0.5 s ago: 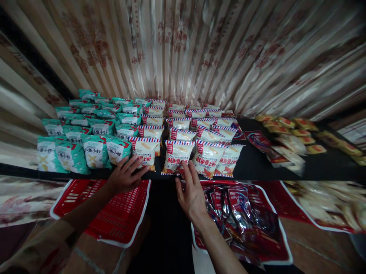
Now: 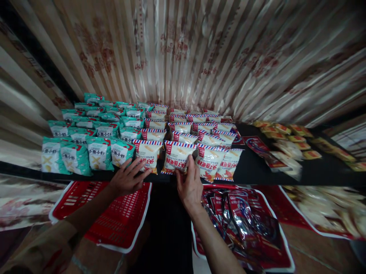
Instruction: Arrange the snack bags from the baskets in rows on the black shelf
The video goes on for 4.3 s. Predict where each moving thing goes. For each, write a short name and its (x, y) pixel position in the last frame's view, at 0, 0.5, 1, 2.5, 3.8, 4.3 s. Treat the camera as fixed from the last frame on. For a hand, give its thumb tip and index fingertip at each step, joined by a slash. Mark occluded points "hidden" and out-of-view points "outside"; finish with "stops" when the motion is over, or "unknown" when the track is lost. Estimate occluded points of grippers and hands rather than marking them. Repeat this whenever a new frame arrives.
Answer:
right hand: (179, 171)/(189, 156) (182, 175)/(188, 158) (191, 137)/(186, 131) (181, 126)/(179, 126) (180, 118)/(179, 116) (179, 115)/(179, 116)

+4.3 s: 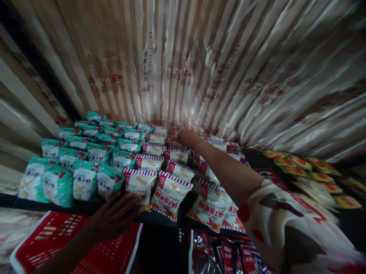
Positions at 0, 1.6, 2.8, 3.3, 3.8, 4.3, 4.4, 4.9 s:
left hand: (132, 222)/(142, 210) (133, 222)/(142, 210) (128, 218)/(142, 212) (130, 226)/(145, 218) outside/(196, 255) (192, 263)/(195, 239) (191, 262)/(195, 239) (188, 258)/(193, 236)
right hand: (179, 140)/(178, 140) (171, 137)/(175, 143) (216, 148)/(209, 146) (259, 223)/(241, 213) (239, 261)/(222, 240) (223, 258)/(211, 234) (222, 257)/(210, 235) (225, 253)/(212, 238)

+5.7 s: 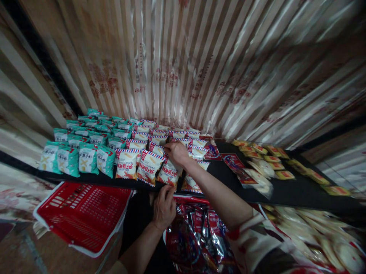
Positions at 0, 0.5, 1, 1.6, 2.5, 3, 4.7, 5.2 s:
left hand: (169, 198)/(175, 188) (168, 197)/(174, 184) (168, 197)/(175, 186) (168, 196)/(174, 185) (169, 194)/(175, 184) (169, 193)/(175, 184) (169, 191)/(175, 183) (169, 189)/(176, 185)
right hand: (166, 149)/(164, 151) (165, 146)/(163, 144) (189, 150)/(185, 147) (180, 149)/(177, 149) (178, 138)/(178, 139) (174, 136)/(174, 139) (175, 130)/(174, 131) (179, 126)/(182, 129)

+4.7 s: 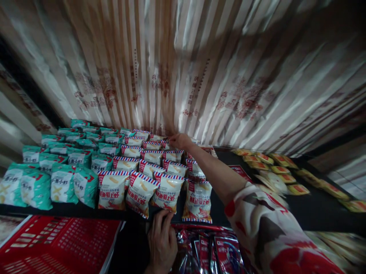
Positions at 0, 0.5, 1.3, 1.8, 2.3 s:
left hand: (166, 226)/(174, 214) (166, 224)/(175, 217) (167, 223)/(177, 218) (169, 231)/(177, 221) (162, 233)/(160, 220)
right hand: (171, 142)/(170, 143) (176, 137)/(179, 139) unknown

